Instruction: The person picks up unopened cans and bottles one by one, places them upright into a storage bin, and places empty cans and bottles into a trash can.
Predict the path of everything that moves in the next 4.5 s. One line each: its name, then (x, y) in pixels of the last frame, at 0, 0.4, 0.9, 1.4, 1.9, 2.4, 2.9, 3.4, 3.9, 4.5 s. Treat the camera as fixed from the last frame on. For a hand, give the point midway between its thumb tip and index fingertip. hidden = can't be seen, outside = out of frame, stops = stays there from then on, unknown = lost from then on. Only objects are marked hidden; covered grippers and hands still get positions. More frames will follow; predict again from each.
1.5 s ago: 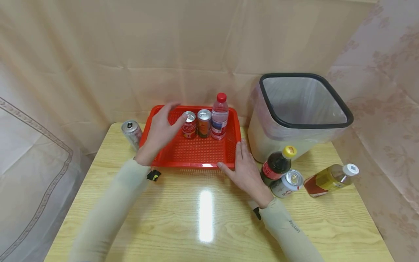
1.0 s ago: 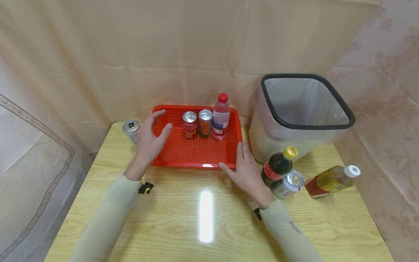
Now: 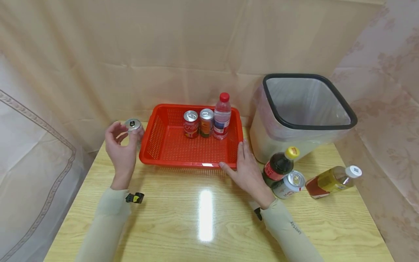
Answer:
tall silver and pink can: (136, 131) (136, 131) (136, 131) (135, 131) (135, 131) (130, 132) (120, 127) (115, 120) (130, 112) (155, 108)
left hand: (129, 126) (127, 129) (129, 126) (137, 122) (139, 124) (132, 122) (119, 115) (116, 108) (132, 101) (159, 96)

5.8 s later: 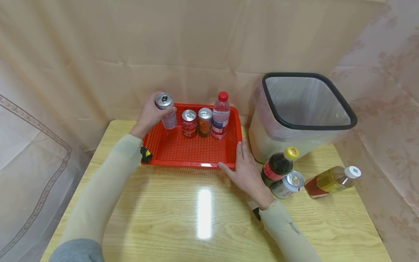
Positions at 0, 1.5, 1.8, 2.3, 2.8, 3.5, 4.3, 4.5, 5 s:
tall silver and pink can: (166, 111) (173, 119) stops
left hand: (170, 102) (174, 110) (167, 108) (153, 121) (149, 137) (152, 143) stops

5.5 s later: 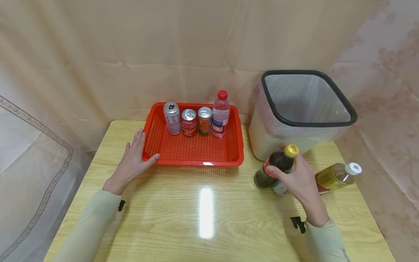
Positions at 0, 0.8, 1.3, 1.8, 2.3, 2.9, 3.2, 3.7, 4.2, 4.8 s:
cola bottle with yellow cap: (276, 167) (275, 167) (275, 165) (268, 150) (241, 124) (221, 125) stops
right hand: (275, 157) (272, 159) (270, 158) (263, 139) (239, 114) (219, 116) (216, 118) (218, 115) (218, 117) (229, 119)

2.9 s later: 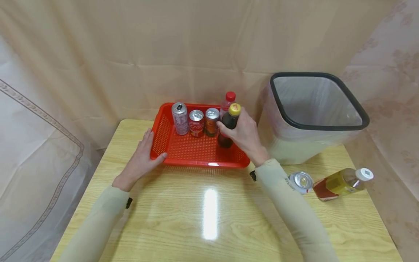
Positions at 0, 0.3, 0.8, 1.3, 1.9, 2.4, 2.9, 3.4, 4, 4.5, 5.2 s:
right hand: (226, 117) (223, 119) (225, 116) (225, 118) (236, 120) (256, 136) (287, 146) (300, 158) (300, 169) (297, 175) (296, 178)

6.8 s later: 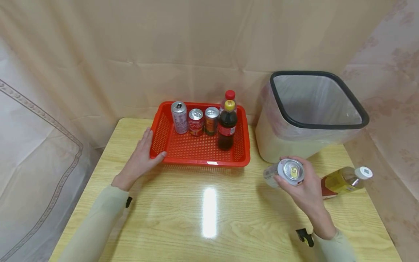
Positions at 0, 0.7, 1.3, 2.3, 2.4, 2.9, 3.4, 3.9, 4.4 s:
white can with gold tab: (284, 173) (259, 159) (223, 142) (202, 143) (202, 143) (203, 144) stops
right hand: (282, 168) (256, 153) (218, 137) (199, 136) (199, 137) (201, 139) (235, 148) (242, 151) (241, 152)

